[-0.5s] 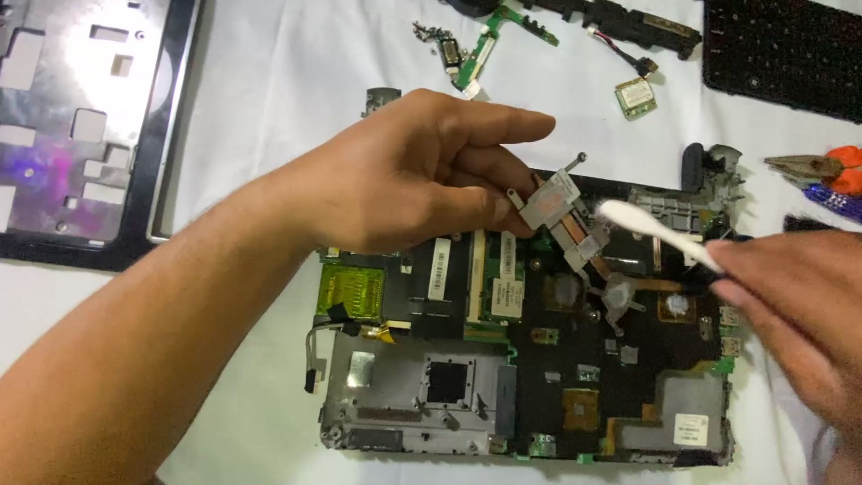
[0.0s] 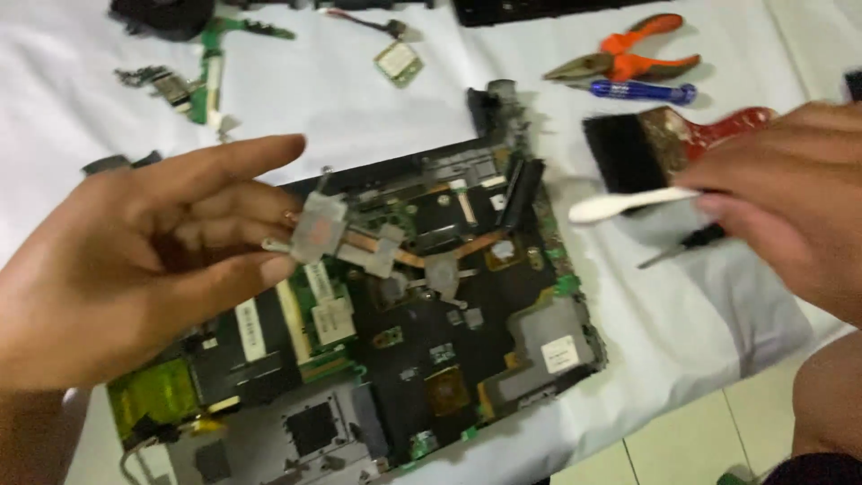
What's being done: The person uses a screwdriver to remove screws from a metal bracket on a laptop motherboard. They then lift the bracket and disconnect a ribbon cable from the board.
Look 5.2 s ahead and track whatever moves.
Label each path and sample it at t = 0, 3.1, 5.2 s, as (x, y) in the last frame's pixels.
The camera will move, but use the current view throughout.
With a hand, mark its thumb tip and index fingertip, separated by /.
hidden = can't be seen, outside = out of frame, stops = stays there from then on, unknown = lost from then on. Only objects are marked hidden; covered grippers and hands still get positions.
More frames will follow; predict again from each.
copper and metal heatsink bracket: (411, 253) (443, 273) hidden
red and black screwdriver: (703, 237) (646, 166) (613, 210)
white and purple toothbrush: (660, 198) (609, 232) (609, 232)
left hand: (268, 276)/(293, 141) (327, 321)/(338, 191) unknown
right hand: (706, 200)/(680, 178) (593, 185)/(609, 145) (616, 208)/(594, 198)

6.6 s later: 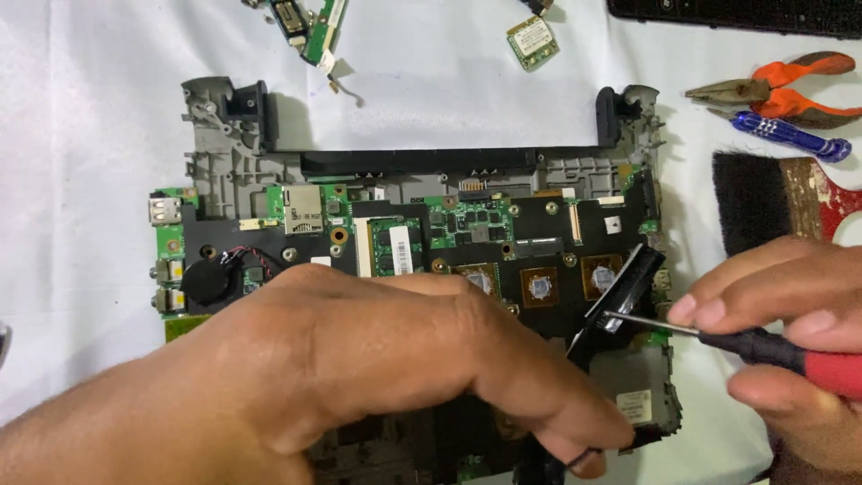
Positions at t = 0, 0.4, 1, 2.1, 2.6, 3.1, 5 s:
copper and metal heatsink bracket: hidden hidden (548, 353) (534, 337) stops
red and black screwdriver: (761, 348) (789, 269) (766, 389) (700, 376) (662, 364) (687, 372) hidden
right hand: (755, 380)/(793, 333) (796, 280)/(767, 248) (793, 420)/(731, 342) (715, 425)/(724, 361) (672, 401)/(689, 331) (711, 419)/(679, 334) unknown

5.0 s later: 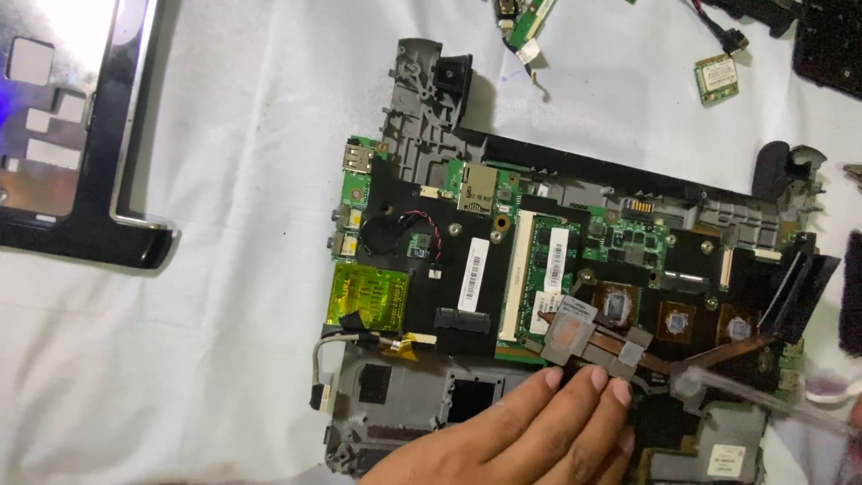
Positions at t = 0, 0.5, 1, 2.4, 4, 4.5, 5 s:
copper and metal heatsink bracket: (663, 364) (662, 363) (669, 365) (669, 371) hidden (680, 305) (696, 308)
left hand: (592, 480)/(638, 422) (594, 480)/(639, 417) outside/(626, 447) (558, 440)/(574, 394) (570, 347)/(608, 242) (636, 319)/(652, 264) (639, 356)/(635, 286)

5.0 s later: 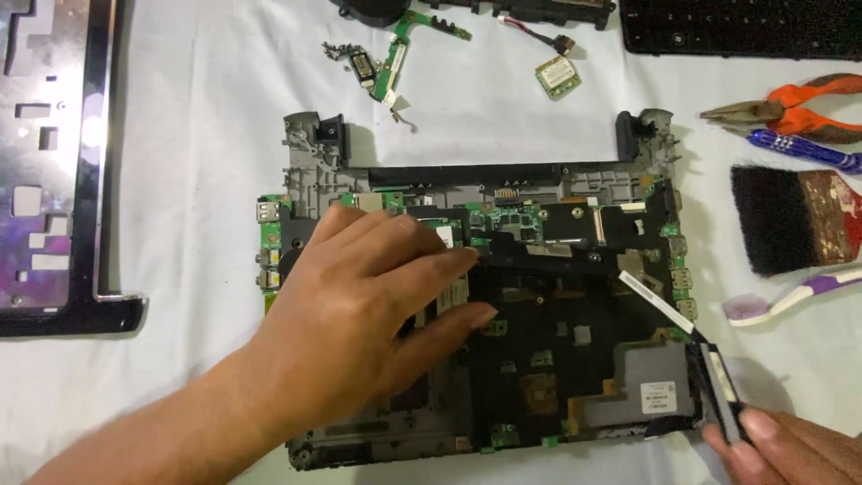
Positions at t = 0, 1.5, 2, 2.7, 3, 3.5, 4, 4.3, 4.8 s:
copper and metal heatsink bracket: (599, 269) (602, 279) (598, 278) (591, 279) (592, 281) (593, 284) (594, 285) (592, 288) (585, 293)
red and black screwdriver: hidden outside (732, 342) (691, 357) (708, 353) (722, 354) (745, 350) (741, 350) (792, 400)
left hand: (491, 314)/(472, 259) (499, 358)/(510, 290) (522, 416)/(539, 304) (542, 407)/(545, 302) (523, 414)/(544, 300) (525, 419)/(542, 307) (521, 420)/(538, 307) (514, 423)/(537, 309) (519, 409)/(531, 301)
right hand: outside/(731, 439) outside (671, 339)/(675, 287) (665, 329)/(645, 301) (662, 338)/(643, 297) (677, 341)/(642, 301) (677, 340)/(660, 303) (672, 338)/(660, 302) (701, 385)/(696, 350)

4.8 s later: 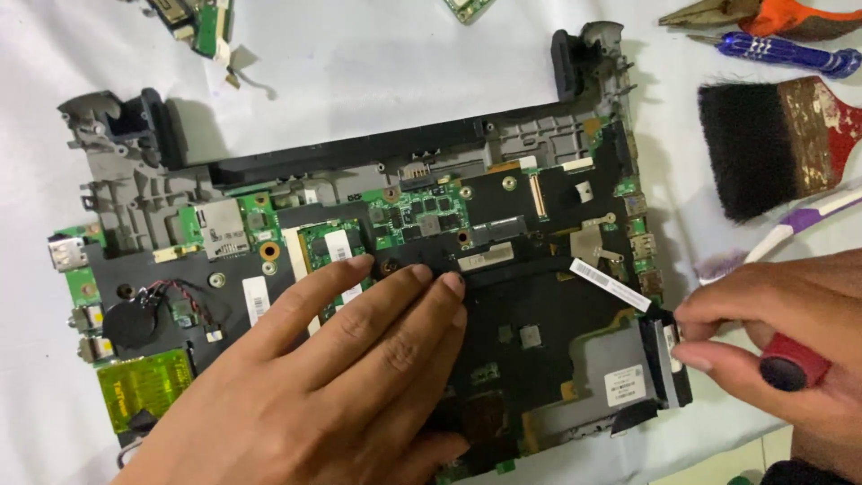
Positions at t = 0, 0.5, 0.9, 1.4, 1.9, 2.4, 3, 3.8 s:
red and black screwdriver: (789, 364) (757, 366) (786, 371) (812, 365) (777, 368) (744, 347) (734, 340) (728, 338)
left hand: (469, 437)/(468, 302) (469, 434)/(465, 301) (466, 442)/(474, 318) (437, 380)/(425, 278) (431, 364)/(414, 301) (423, 338)/(405, 319) (445, 363)/(406, 311) (407, 332)/(407, 302)
right hand: (683, 352)/(675, 313) (655, 388)/(660, 295) (672, 385)/(684, 308) (688, 386)/(678, 281) (675, 388)/(670, 300) (651, 358)/(657, 288) (654, 329)/(664, 305) (647, 321)/(649, 320)

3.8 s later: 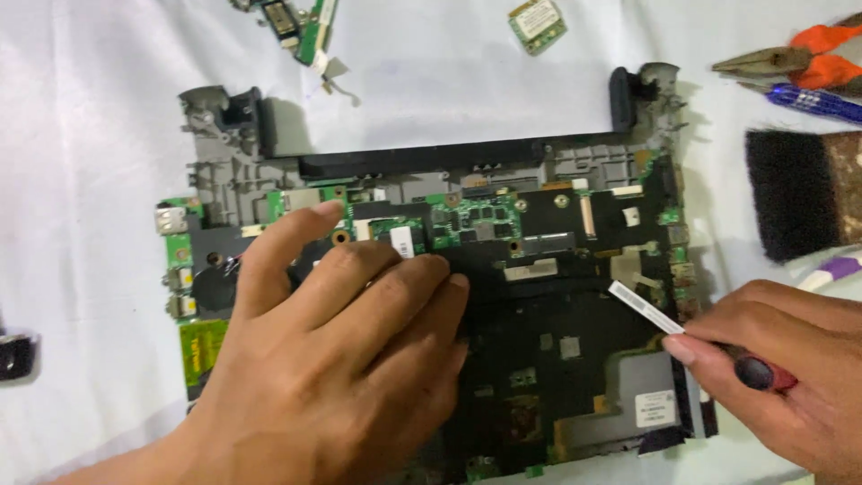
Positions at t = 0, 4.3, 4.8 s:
copper and metal heatsink bracket: (582, 284) (580, 263) (563, 249)
red and black screwdriver: (761, 373) (678, 334) (671, 336)
left hand: (462, 325)/(465, 297) (407, 312)/(555, 260) (386, 378)/(549, 284)
right hand: (679, 348)/(680, 348) (723, 279)/(662, 282) (693, 426)/(656, 281)

